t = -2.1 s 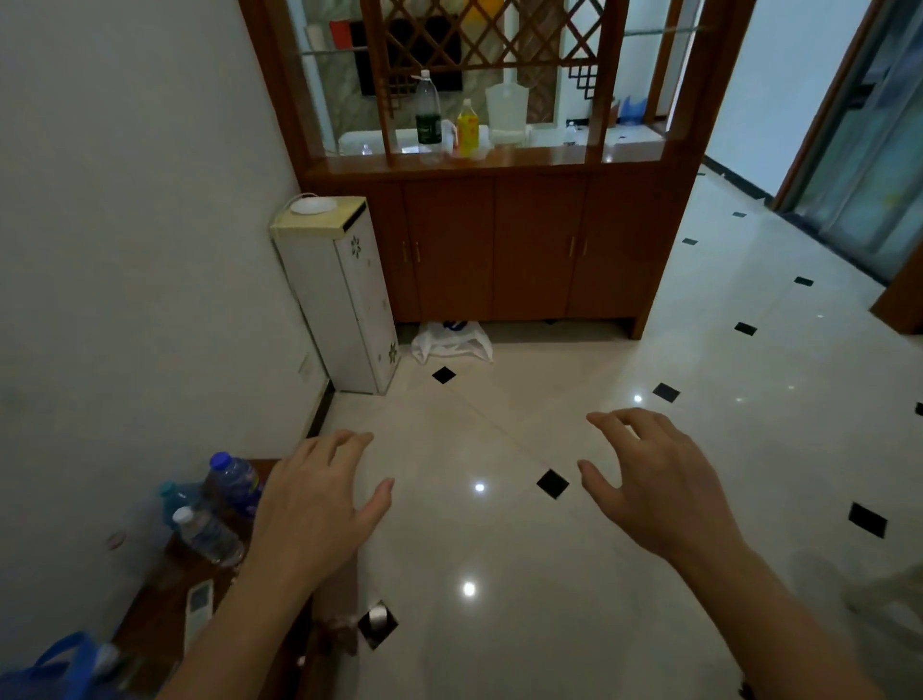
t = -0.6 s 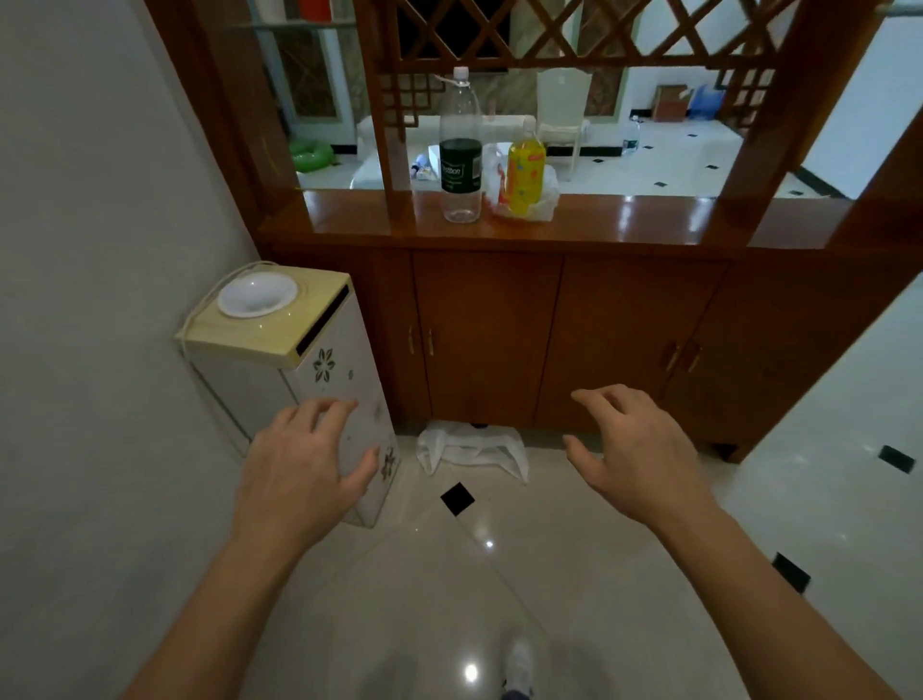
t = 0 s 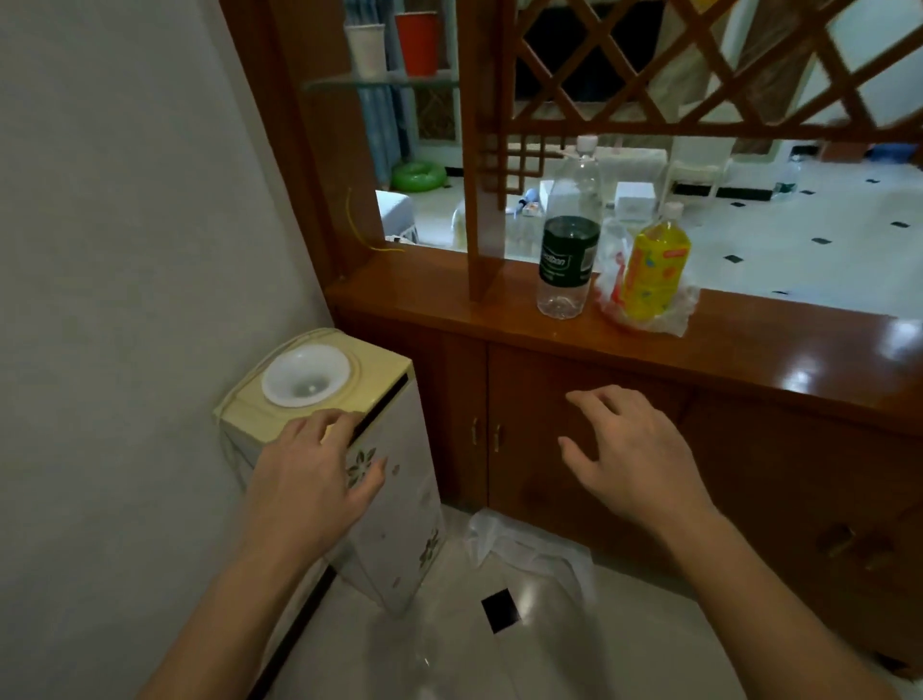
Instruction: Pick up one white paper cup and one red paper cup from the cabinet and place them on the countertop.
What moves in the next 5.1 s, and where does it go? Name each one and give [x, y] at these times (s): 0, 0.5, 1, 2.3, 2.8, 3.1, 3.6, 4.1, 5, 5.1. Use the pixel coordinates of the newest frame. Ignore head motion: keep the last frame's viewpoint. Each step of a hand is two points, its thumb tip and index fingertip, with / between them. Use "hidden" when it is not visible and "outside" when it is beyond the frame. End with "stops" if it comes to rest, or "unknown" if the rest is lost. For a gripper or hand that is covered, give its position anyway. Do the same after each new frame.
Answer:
white paper cup: [366, 51] [366, 51] [366, 51] [360, 43] [319, 27] [274, 61] [170, 138] [12, 314] hidden hidden
red paper cup: [418, 43] [418, 43] [418, 43] [416, 46] [396, 32] [368, 52] [312, 141] [186, 241] hidden hidden
left hand: [381, 465]/[355, 428] [349, 268]/[334, 256] [320, 89]/[301, 63] [377, 37]/[357, 35] [337, 27]/[311, 12] [294, 66]/[260, 44] [196, 149]/[150, 130] [56, 301]/outside unknown
right hand: [560, 439]/[572, 392] [469, 253]/[481, 222] [402, 84]/[409, 39] [388, 32]/[424, 22] [368, 19]/[401, 3] [340, 43]/[371, 20] [287, 132]/[310, 110] [173, 244]/[171, 216] unknown

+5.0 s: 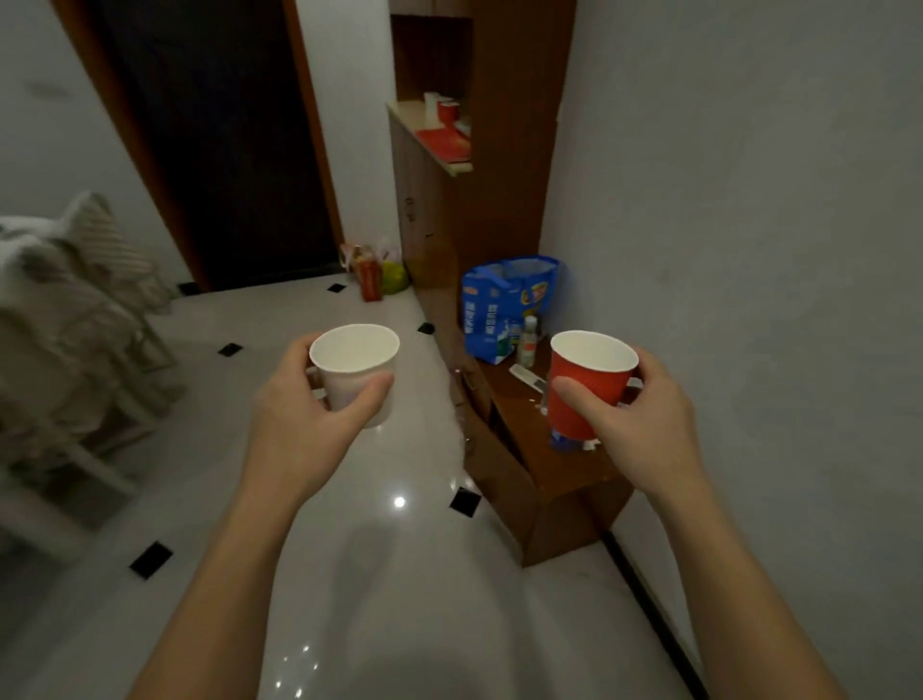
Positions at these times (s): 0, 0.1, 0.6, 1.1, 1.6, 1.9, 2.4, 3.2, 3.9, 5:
white paper cup: [356, 372] [299, 347] [224, 278] [265, 194] [257, 170] [236, 140] [255, 126] [290, 103] [319, 85] [404, 82]
red paper cup: [588, 384] [527, 351] [401, 273] [384, 190] [355, 164] [327, 139] [326, 130] [338, 109] [359, 90] [410, 84]
left hand: [387, 381]/[342, 336] [329, 355]/[291, 317] [249, 286]/[216, 264] [279, 199]/[250, 188] [268, 176]/[246, 166] [248, 146]/[227, 137] [265, 132]/[249, 127] [297, 108]/[286, 104] [325, 92]/[322, 88] [407, 89]/[410, 85]
right hand: [562, 382]/[605, 341] [501, 351]/[546, 314] [387, 273]/[419, 251] [373, 192]/[393, 177] [345, 163]/[361, 156] [318, 138]/[336, 132] [319, 129]/[336, 125] [333, 108]/[345, 107] [354, 90]/[371, 90] [407, 89]/[420, 86]

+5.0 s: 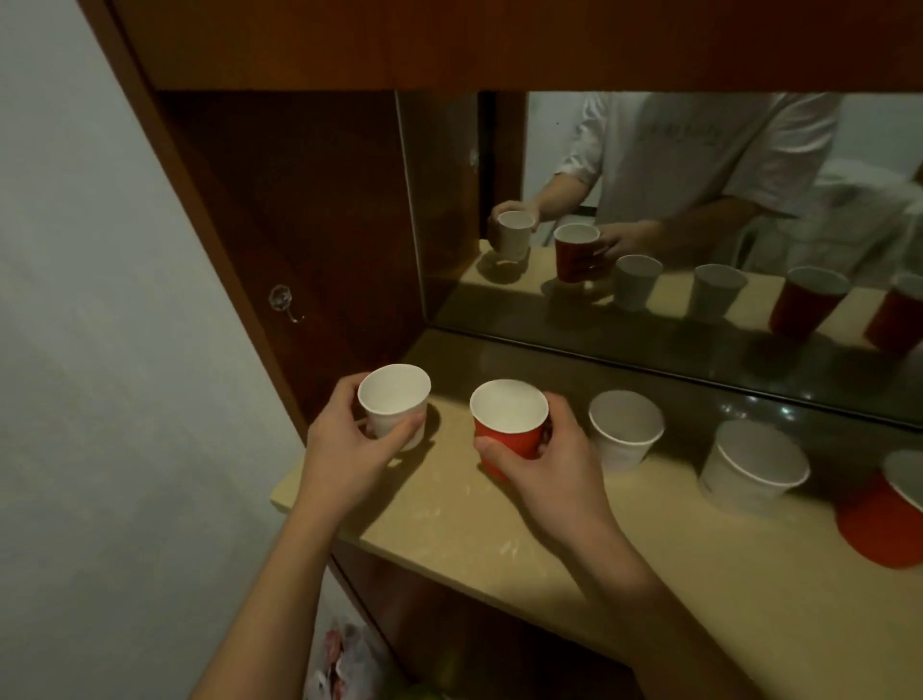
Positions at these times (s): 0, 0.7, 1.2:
white paper cup: [395, 404] [404, 378] [402, 385]
red paper cup: [509, 423] [494, 391] [492, 397]
left hand: [423, 421]/[383, 378] [425, 400]/[398, 366] [411, 461]/[374, 410]
right hand: [475, 445]/[524, 391] [464, 422]/[513, 387] [488, 471]/[520, 422]

